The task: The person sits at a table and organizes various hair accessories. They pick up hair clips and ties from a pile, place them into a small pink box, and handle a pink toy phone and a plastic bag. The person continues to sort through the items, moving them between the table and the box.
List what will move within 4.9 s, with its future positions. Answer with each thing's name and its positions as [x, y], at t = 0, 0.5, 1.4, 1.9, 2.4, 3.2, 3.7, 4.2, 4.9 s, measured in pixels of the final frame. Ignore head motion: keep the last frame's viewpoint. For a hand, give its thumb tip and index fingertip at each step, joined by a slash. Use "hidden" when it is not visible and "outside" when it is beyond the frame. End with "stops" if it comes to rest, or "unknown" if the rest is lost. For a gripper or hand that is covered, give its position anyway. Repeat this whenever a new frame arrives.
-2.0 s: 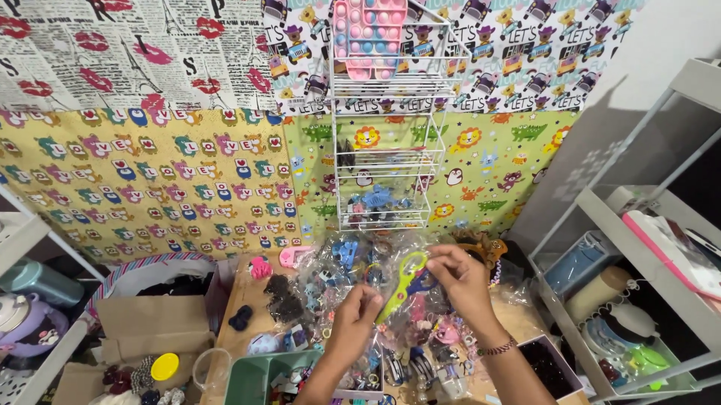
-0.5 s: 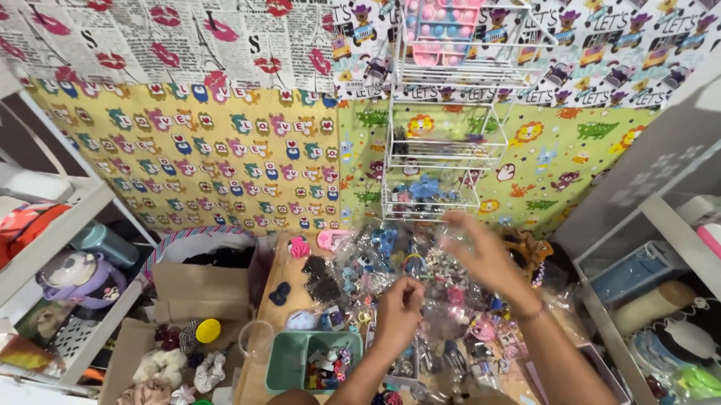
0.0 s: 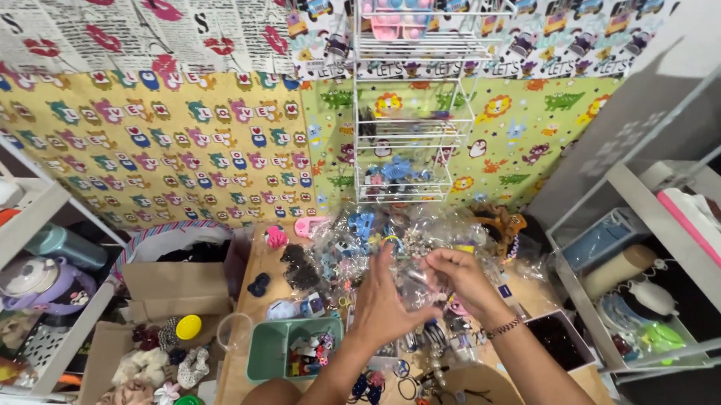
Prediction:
pink handheld toy: [312, 227] [312, 227] [312, 227] [312, 227] [312, 227] [300, 228] [301, 187] [458, 214] [475, 272]
long clear plastic bag: [413, 283] [418, 291] [408, 307] [402, 304] [301, 247] [304, 270] [316, 253] [368, 262] [411, 298]
left hand: [444, 310]/[386, 243] [415, 316]/[403, 260] [406, 317]/[404, 271] [395, 314]/[393, 281] [301, 268]/[277, 237] [309, 292]/[289, 248] [322, 278]/[304, 236] [375, 286]/[351, 245] [426, 315]/[416, 265]
right hand: [430, 258]/[422, 267] [432, 282]/[423, 276] [416, 302]/[406, 297] [412, 290]/[393, 292] [367, 263]/[360, 260] [299, 240]/[297, 218] [310, 193]/[310, 183] [480, 218]/[501, 190] [490, 267]/[500, 237]

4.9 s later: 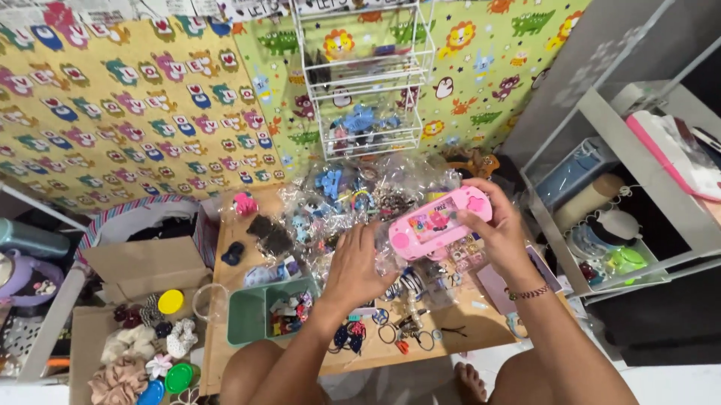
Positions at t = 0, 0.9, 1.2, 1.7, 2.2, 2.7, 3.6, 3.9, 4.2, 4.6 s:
pink handheld toy: [440, 223] [418, 236] [428, 235] [423, 246] [413, 252] [399, 284] [376, 263] [380, 269] [388, 264] [392, 273]
long clear plastic bag: [377, 256] [383, 287] [393, 296] [391, 324] [395, 334] [398, 342] [406, 305] [410, 305] [410, 294] [394, 278]
left hand: [394, 271]/[380, 222] [400, 273]/[383, 233] [408, 273]/[402, 247] [403, 275]/[433, 270] [411, 275]/[427, 271] [415, 272]/[421, 263] [345, 211]/[372, 213] [352, 219]/[371, 213] [358, 219]/[376, 212] [382, 244]/[387, 243]
right hand: [454, 216]/[464, 183] [424, 238]/[428, 204] [438, 215]/[445, 190] [432, 219]/[433, 194] [415, 232]/[416, 202] [404, 252]/[392, 232] [397, 263]/[390, 268] [391, 256]/[379, 256] [390, 256]/[381, 248] [385, 249]/[388, 259]

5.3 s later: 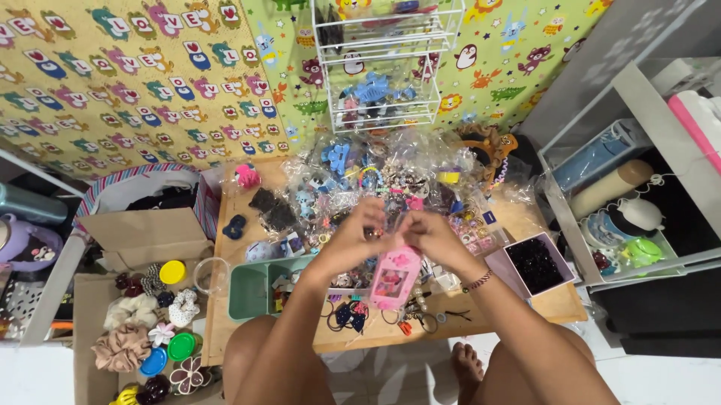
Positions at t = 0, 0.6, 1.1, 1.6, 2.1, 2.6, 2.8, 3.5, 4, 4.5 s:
pink handheld toy: [395, 277] [392, 265] [403, 242] [401, 268] [408, 280] [406, 268] [402, 262] [407, 285] [408, 294] [396, 285]
long clear plastic bag: [395, 277] [392, 265] [404, 241] [401, 261] [407, 272] [406, 261] [404, 256] [407, 281] [408, 291] [401, 279]
left hand: [400, 238]/[385, 209] [378, 219]/[380, 222] [383, 227]/[389, 208] [386, 218]/[388, 221] [378, 215]/[389, 211] [385, 223]/[391, 228] [397, 234]/[401, 232] [401, 241]/[405, 251] [415, 250]/[417, 257] [402, 275]/[402, 272]
right hand: [404, 235]/[402, 233] [398, 229]/[396, 218] [416, 212]/[415, 216] [424, 206]/[422, 210] [417, 214]/[412, 208] [439, 221]/[420, 228] [430, 203]/[429, 215] [405, 212]/[425, 236] [406, 215]/[426, 241] [474, 184]/[462, 207]

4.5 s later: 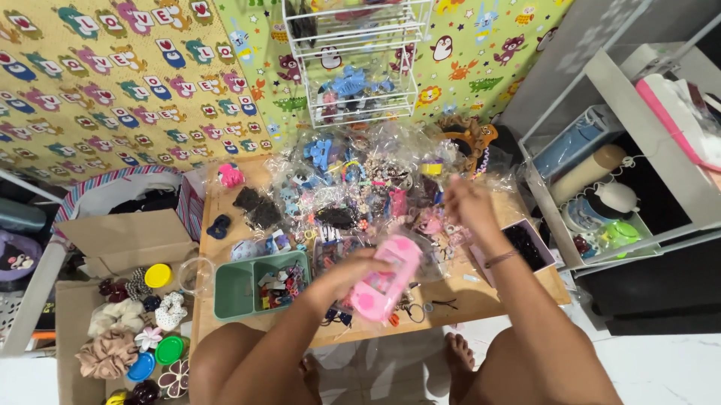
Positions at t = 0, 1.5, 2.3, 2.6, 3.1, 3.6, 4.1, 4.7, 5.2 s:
pink handheld toy: [385, 278] [262, 200] stops
long clear plastic bag: [390, 272] [264, 203] stops
small clear plastic bag: [500, 180] [500, 180] [500, 180] [500, 180] [500, 180] [515, 180] [507, 167] [462, 173] [417, 196]
pink box of black hair ties: [522, 247] [522, 247] [522, 247] [522, 247] [515, 246] [504, 253] stops
left hand: [389, 267]/[390, 264] [407, 273]/[412, 256] [430, 270]/[433, 256] [421, 258]/[428, 254] [495, 221]/[504, 213] [521, 201]/[524, 190] [509, 157]/[501, 148] [445, 149]/[448, 150] [383, 164]/[391, 169]
right hand: [455, 175]/[445, 197] [503, 268]/[513, 272] [490, 240]/[492, 240] [496, 237]/[496, 237] [547, 242]/[542, 236] [560, 214]/[544, 202] [546, 172]/[555, 150] [499, 174]/[500, 173] [444, 199]/[449, 202]

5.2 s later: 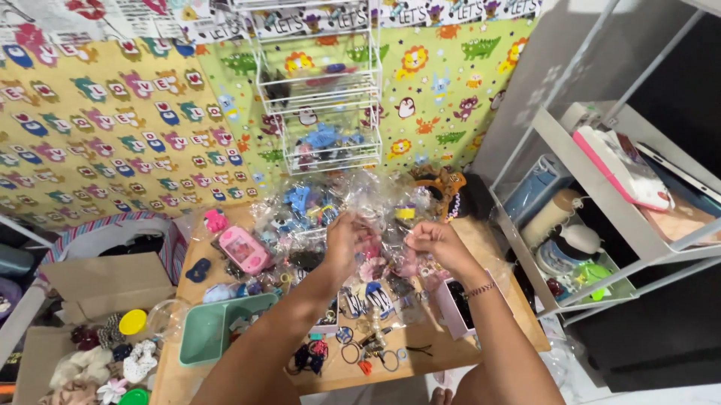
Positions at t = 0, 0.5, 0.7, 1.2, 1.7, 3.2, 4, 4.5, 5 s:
small clear plastic bag: [389, 242] [371, 244] [374, 251] [372, 247] [368, 250] [381, 250] [385, 255] [384, 257] [382, 251]
left hand: [353, 212]/[361, 216] [357, 227]/[357, 215] [367, 230]/[368, 228] [346, 222]/[346, 223] [340, 220]/[339, 218] [376, 238]/[377, 239] [385, 238]/[388, 248] [392, 264]/[391, 249] [378, 233]/[388, 246]
right hand: [407, 243]/[411, 245] [367, 247]/[387, 205] [371, 246]/[386, 219] [389, 220]/[390, 226] [378, 253]/[375, 238] [381, 220]/[388, 230] [384, 228]/[396, 231] [380, 234]/[394, 240] [390, 246]/[383, 224]

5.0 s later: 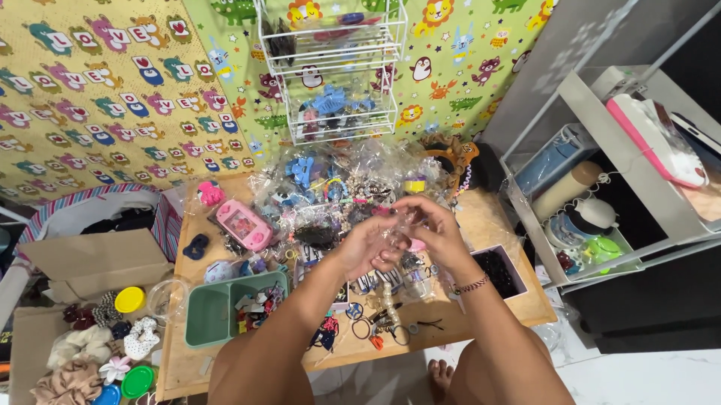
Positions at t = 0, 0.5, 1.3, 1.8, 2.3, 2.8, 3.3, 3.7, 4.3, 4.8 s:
small clear plastic bag: [397, 234] [404, 237] [404, 224] [405, 233] [399, 234] [403, 235] [414, 238] [423, 244] [433, 247] [431, 248]
small bunch of black hair ties: hidden hidden hidden hidden hidden hidden hidden hidden [483, 239] [431, 245]
left hand: [394, 217]/[405, 230] [394, 208]/[422, 223] [386, 221]/[386, 223] [389, 226]/[388, 227] [385, 212]/[390, 219] [416, 264]/[398, 199] [409, 256]/[400, 221] [435, 268]/[416, 231] [439, 271]/[428, 236] [436, 271]/[423, 234]
right hand: [407, 230]/[399, 205] [410, 224]/[405, 216] [432, 202]/[427, 202] [416, 217]/[417, 214] [413, 219]/[410, 216] [416, 221]/[408, 227] [478, 237]/[477, 237] [477, 274]/[478, 266] [486, 241]/[488, 237] [435, 244]/[432, 238]

